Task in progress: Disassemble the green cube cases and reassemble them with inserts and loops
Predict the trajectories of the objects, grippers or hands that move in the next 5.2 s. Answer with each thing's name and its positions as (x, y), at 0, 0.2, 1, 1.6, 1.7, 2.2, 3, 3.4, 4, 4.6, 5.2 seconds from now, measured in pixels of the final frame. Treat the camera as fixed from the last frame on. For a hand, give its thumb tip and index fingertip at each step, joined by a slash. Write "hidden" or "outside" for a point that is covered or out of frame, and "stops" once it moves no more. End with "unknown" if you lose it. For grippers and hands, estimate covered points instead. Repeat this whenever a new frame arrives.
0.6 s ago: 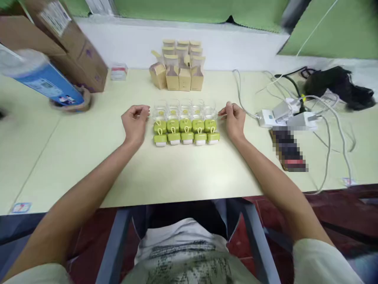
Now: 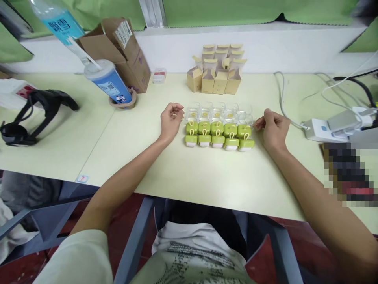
green lid insert with loop: (191, 128) (191, 128) (193, 96) (194, 104) (194, 102) (193, 105) stops
left hand: (182, 111)/(182, 110) (190, 116)/(190, 117) (192, 89)/(190, 91) (193, 98)/(193, 99) (193, 98)/(194, 99) (193, 99)/(192, 100) (193, 99)/(193, 99) (193, 97)/(194, 98) (192, 97)/(193, 99) (192, 101)/(194, 104) (195, 108)/(195, 105)
right hand: (265, 105)/(256, 124) (262, 107)/(254, 125) (259, 109)/(253, 127) (257, 110)/(253, 127) (257, 109)/(253, 128) (256, 110)/(252, 128) (255, 110)/(251, 129) (255, 110)/(251, 129) (255, 110)/(251, 129) (254, 111)/(251, 129) (250, 114)/(256, 106)

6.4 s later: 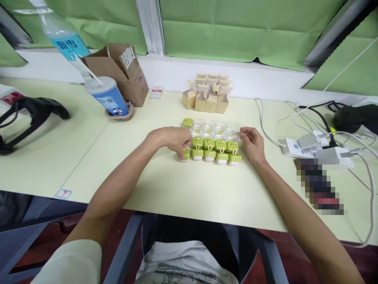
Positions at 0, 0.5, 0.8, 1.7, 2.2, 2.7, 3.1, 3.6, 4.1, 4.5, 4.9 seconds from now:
green lid insert with loop: (185, 154) (185, 126) (185, 127) (186, 129) stops
green lid insert with loop: (197, 142) (197, 142) (197, 142) (197, 142) (197, 142) (197, 142) (197, 142) (197, 142) (197, 142) (196, 142) (194, 129)
left hand: (179, 158)/(180, 149) (184, 132)/(187, 126) (184, 133)/(186, 127) (184, 134)/(186, 128) (184, 137)/(187, 131) (185, 138)/(191, 116) (187, 137)/(193, 115) (200, 136)/(201, 116) (194, 133)/(198, 109) (189, 144)/(198, 112) (192, 144)/(201, 110)
right hand: (238, 134)/(240, 131) (238, 134)/(239, 132) (238, 134)/(238, 132) (238, 134)/(239, 132) (239, 135)/(238, 133) (239, 135)/(238, 133) (238, 133)/(239, 132) (240, 131)/(237, 129) (202, 138)/(205, 144) (197, 139)/(197, 140) (196, 124)/(198, 126)

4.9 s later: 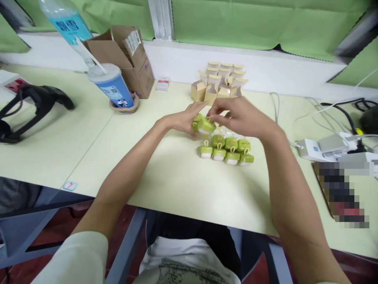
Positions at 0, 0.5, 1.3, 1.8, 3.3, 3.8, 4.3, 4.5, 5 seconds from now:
green lid insert with loop: (206, 125) (210, 111) (208, 118) hidden (208, 119) stops
green lid insert with loop: (206, 151) (206, 151) (206, 151) (206, 151) hidden (210, 127) stops
left hand: (201, 142)/(212, 104) (205, 139)/(209, 86) (206, 142)/(209, 93) (207, 142)/(208, 95) (191, 141)/(199, 112) stops
right hand: (209, 120)/(211, 122) (210, 105)/(210, 106) (210, 116)/(206, 114) (207, 129)/(204, 131) unknown

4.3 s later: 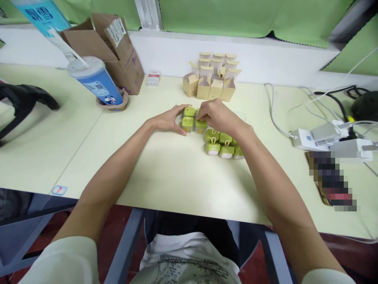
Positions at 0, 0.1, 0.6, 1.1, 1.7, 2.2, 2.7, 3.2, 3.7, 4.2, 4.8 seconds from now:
green lid insert with loop: (212, 136) (212, 136) (212, 136) (212, 136) (212, 134) (220, 102) (216, 109) (213, 112) stops
green lid insert with loop: (213, 148) (213, 148) (213, 148) (213, 148) (213, 148) (213, 148) (213, 148) (213, 148) (213, 148) (213, 147) (217, 118)

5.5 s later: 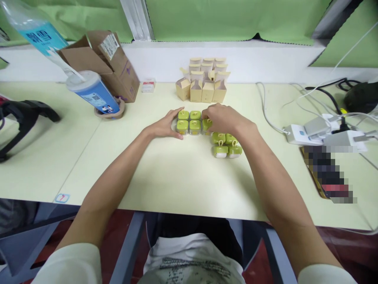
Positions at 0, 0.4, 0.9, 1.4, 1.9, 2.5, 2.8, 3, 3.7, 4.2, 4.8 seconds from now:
green lid insert with loop: (219, 138) (219, 138) (219, 138) (219, 138) (219, 138) (220, 137) (228, 100) (226, 105) (222, 112) stops
right hand: (212, 130)/(206, 125) (216, 126)/(211, 127) (217, 124)/(208, 123) (209, 129)/(205, 113) (209, 128)/(203, 112) (226, 133)/(223, 134) (229, 93)/(239, 91) (223, 99)/(231, 97) (220, 110)/(224, 107) (218, 117)/(217, 110) (219, 117)/(216, 114)

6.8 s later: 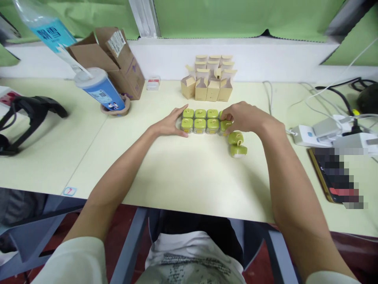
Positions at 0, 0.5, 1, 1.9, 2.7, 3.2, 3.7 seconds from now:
green lid insert with loop: (236, 138) (236, 138) (237, 129) (240, 113) stops

